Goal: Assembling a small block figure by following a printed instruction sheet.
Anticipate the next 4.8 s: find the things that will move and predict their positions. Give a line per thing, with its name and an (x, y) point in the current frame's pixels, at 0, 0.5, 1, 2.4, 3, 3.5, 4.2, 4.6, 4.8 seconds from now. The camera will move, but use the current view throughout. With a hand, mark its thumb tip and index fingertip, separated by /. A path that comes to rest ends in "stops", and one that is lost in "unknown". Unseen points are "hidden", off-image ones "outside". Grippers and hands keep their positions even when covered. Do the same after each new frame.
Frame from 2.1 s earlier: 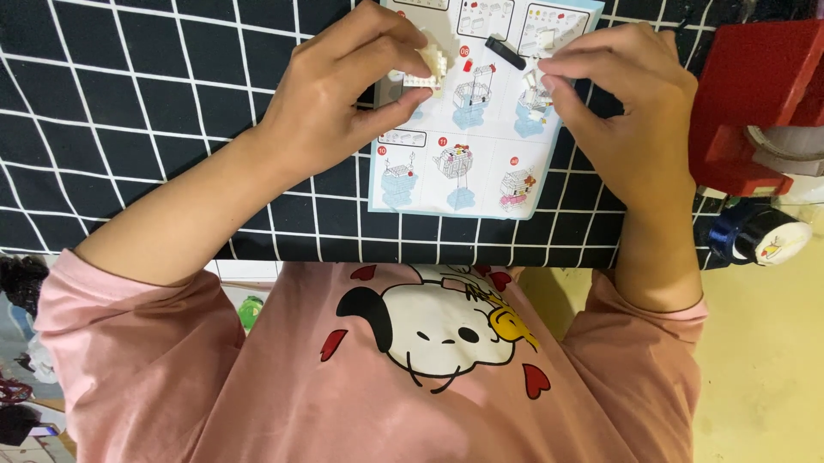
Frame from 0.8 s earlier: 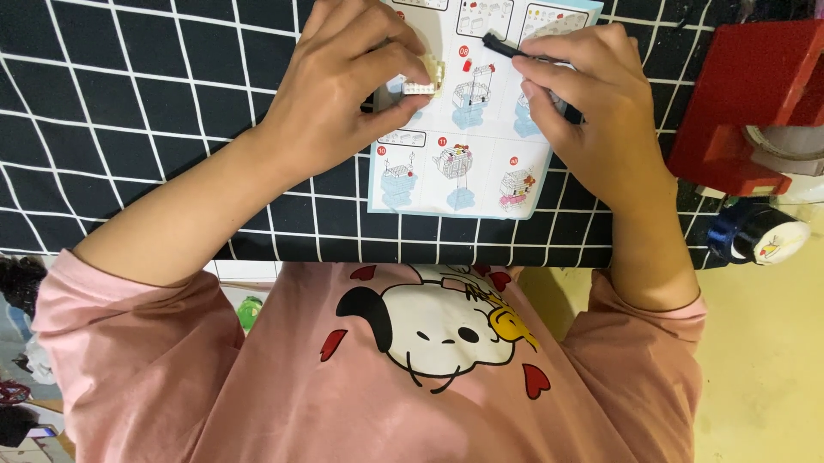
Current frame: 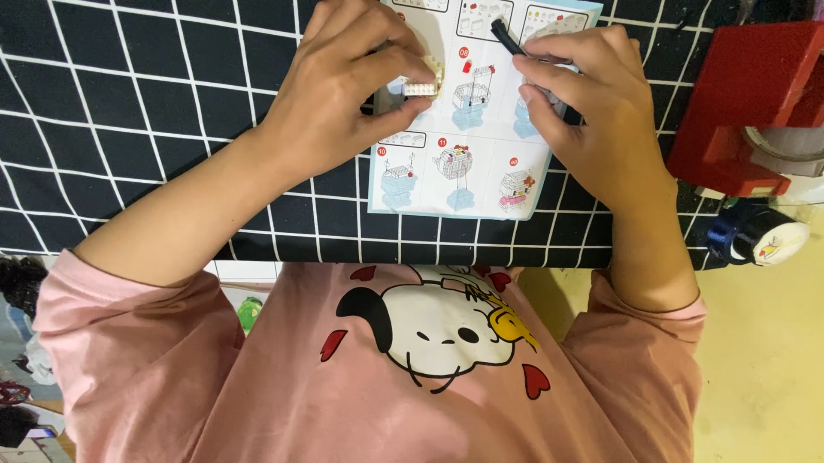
white block figure assembly: (424, 82) (423, 83) (423, 82) (435, 80) (434, 80) (440, 92) (434, 94) stops
small white brick: hidden hidden hidden (560, 77) (504, 94) (454, 109) (446, 104) stops
left hand: (433, 94)/(425, 79) (422, 93)/(419, 75) (416, 90)/(414, 78) (431, 94)/(419, 80) (433, 97)/(423, 79) (433, 107)/(437, 92) stops
right hand: (527, 81)/(518, 61) (537, 74)/(521, 65) (533, 75)/(521, 69) (567, 69)/(568, 67) (522, 66)/(522, 60) (456, 116)/(476, 129) (456, 107)/(456, 94) (452, 107)/(456, 89) (446, 114)/(455, 85)

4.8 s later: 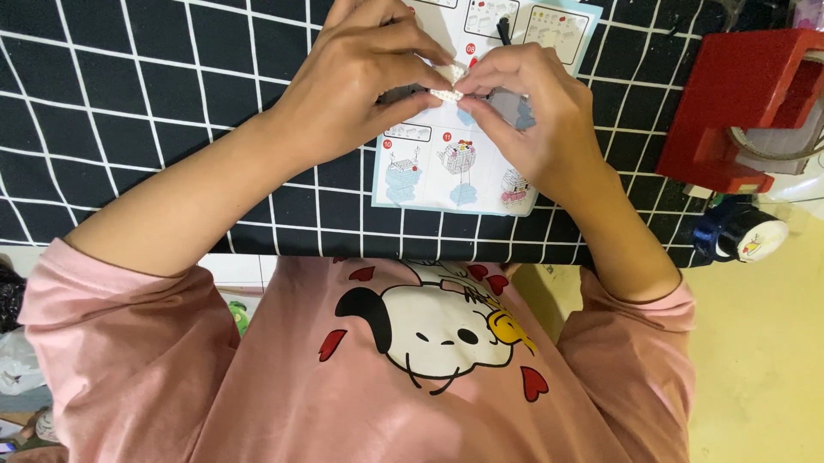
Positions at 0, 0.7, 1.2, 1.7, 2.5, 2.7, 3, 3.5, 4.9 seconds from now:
white block figure assembly: (447, 86) (448, 87) (448, 87) (448, 86) (450, 84) (451, 84) (452, 84) (475, 115) (448, 105)
small white brick: hidden hidden hidden hidden hidden hidden (575, 55) hidden (458, 111)
left hand: (445, 103)/(449, 85) (445, 103)/(446, 86) (444, 104)/(447, 86) (445, 105)/(443, 87) (440, 106)/(442, 83) (439, 99)/(439, 82) (441, 99)/(437, 84) (459, 117)/(451, 125) (455, 110)/(458, 93)
right hand: (459, 104)/(470, 74) (465, 101)/(478, 71) (459, 107)/(473, 69) (462, 103)/(471, 76) (545, 47)/(545, 40) (575, 44)/(575, 38) (577, 49)/(585, 50) (509, 128)/(524, 119) (461, 116)/(466, 104)

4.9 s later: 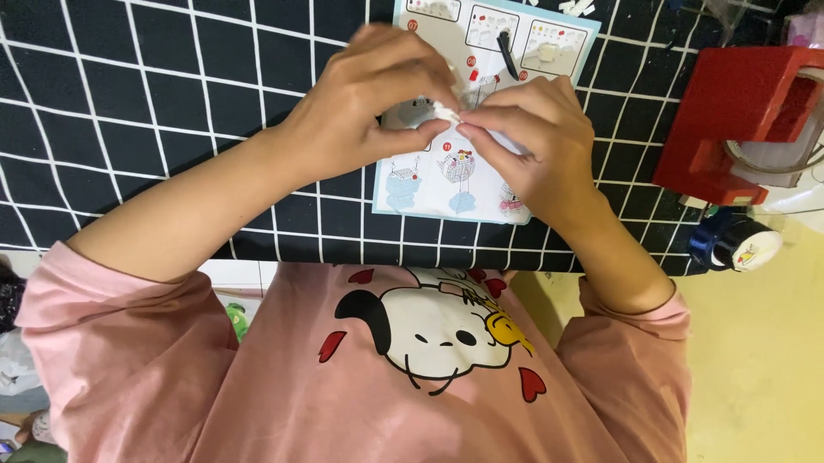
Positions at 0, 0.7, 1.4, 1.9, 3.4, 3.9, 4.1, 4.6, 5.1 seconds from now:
white block figure assembly: (445, 114) (462, 122) (446, 107) (441, 96) (450, 121) (449, 120) (449, 119) (452, 100) (441, 98)
black brick separator tool: (507, 54) (507, 54) (507, 54) (482, 97) (474, 122) (474, 121) (474, 119) (479, 73) (493, 77)
left hand: (452, 120)/(455, 104) (458, 124)/(468, 102) (453, 131)/(450, 102) (451, 119)/(442, 95) (458, 142)/(454, 121) (457, 142)/(453, 117) (457, 141)/(450, 119) (450, 132)/(444, 116) (443, 118)/(434, 94)
right hand: (459, 125)/(464, 113) (475, 129)/(480, 118) (522, 71)/(532, 58) (497, 97)/(495, 92) (489, 126)/(485, 125) (482, 125)/(492, 128) (484, 123)/(492, 129) (498, 84)/(489, 74) (466, 143)/(471, 130)

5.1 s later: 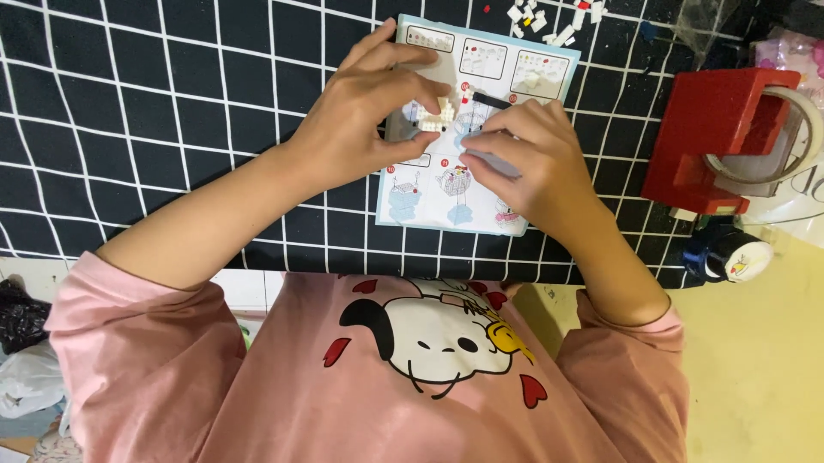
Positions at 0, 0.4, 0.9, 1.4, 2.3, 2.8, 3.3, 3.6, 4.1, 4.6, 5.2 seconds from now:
white block figure assembly: (436, 117) (440, 127) (438, 128) (437, 126) (440, 126) (440, 125) (442, 126) (444, 129) (442, 128) (437, 137) (446, 116)
black brick separator tool: (491, 100) (491, 100) (491, 100) (491, 100) (485, 123) (495, 117) hidden hidden hidden hidden hidden
small white brick: hidden hidden hidden hidden hidden hidden (466, 138) (448, 138) (445, 136) (446, 131) (446, 125)
left hand: (439, 135)/(430, 113) (442, 150)/(430, 133) (443, 150)/(428, 135) (441, 151)/(426, 136) (435, 143)/(432, 123) (436, 141)/(430, 129) (440, 144)/(434, 128) (442, 146)/(435, 129) (442, 145)/(437, 127) (442, 153)/(436, 133) (445, 129)/(444, 113)
right hand: (461, 158)/(465, 146) (454, 149)/(458, 136) (449, 146)/(449, 135) (450, 142)/(448, 135) (473, 129)/(470, 116) (486, 125)/(484, 113) (474, 139)/(475, 127) (452, 141)/(458, 134) (448, 136)/(457, 138) (447, 137)/(462, 154) (449, 129)/(452, 124)

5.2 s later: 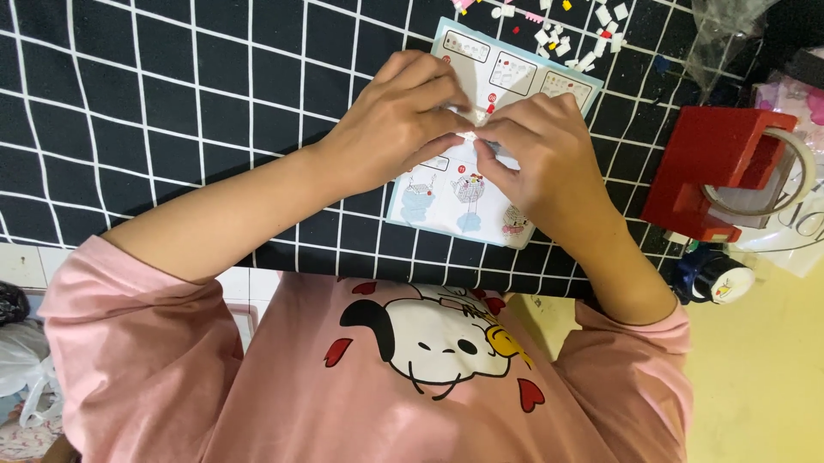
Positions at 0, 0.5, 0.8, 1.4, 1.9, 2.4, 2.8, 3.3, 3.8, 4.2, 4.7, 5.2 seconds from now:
black brick separator tool: hidden hidden hidden hidden hidden hidden hidden hidden hidden hidden (542, 125) (529, 139)
small red brick: (491, 108) (491, 108) (491, 108) (493, 111) (482, 133) stops
right hand: (474, 140)/(477, 136) (473, 136)/(478, 139) (476, 143)/(477, 142) (497, 110)/(495, 110) (488, 134)/(489, 134) (488, 123)/(479, 123) (488, 128)/(484, 129) (488, 127)/(480, 129) (481, 127)/(476, 126) (479, 128)/(476, 130) (559, 116)/(561, 94) (536, 145)/(534, 133)

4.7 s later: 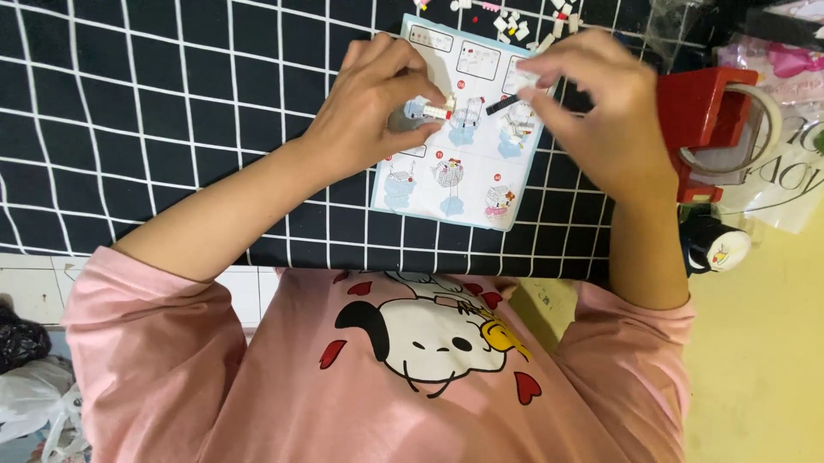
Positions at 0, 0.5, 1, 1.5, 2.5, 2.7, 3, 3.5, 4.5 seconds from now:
white block figure assembly: (438, 109) (438, 110) (441, 112) (431, 85) (434, 114) (432, 119) (426, 120) (415, 113) (422, 120)
black brick separator tool: (503, 103) (500, 122) (520, 98) (523, 94) (522, 87) (516, 87) (546, 74) (544, 83) (542, 81)
small red brick: (449, 114) (449, 115) (450, 121) (443, 91) (444, 120) (441, 129) (435, 130) (423, 123) (433, 133)
left hand: (438, 129)/(440, 101) (428, 122)/(430, 108) (432, 123)/(433, 105) (431, 90)/(425, 76) (430, 131)/(431, 113) (428, 136)/(426, 120) (419, 135)/(418, 122) (403, 129)/(407, 112) (418, 138)/(422, 106)
right hand: (518, 93)/(516, 71) (507, 128)/(503, 117) (517, 103)/(521, 93) (539, 100)/(544, 81) (523, 96)/(529, 89) (524, 93)/(524, 92) (555, 80)/(553, 78) (545, 100)/(549, 90) (510, 142)/(517, 117)

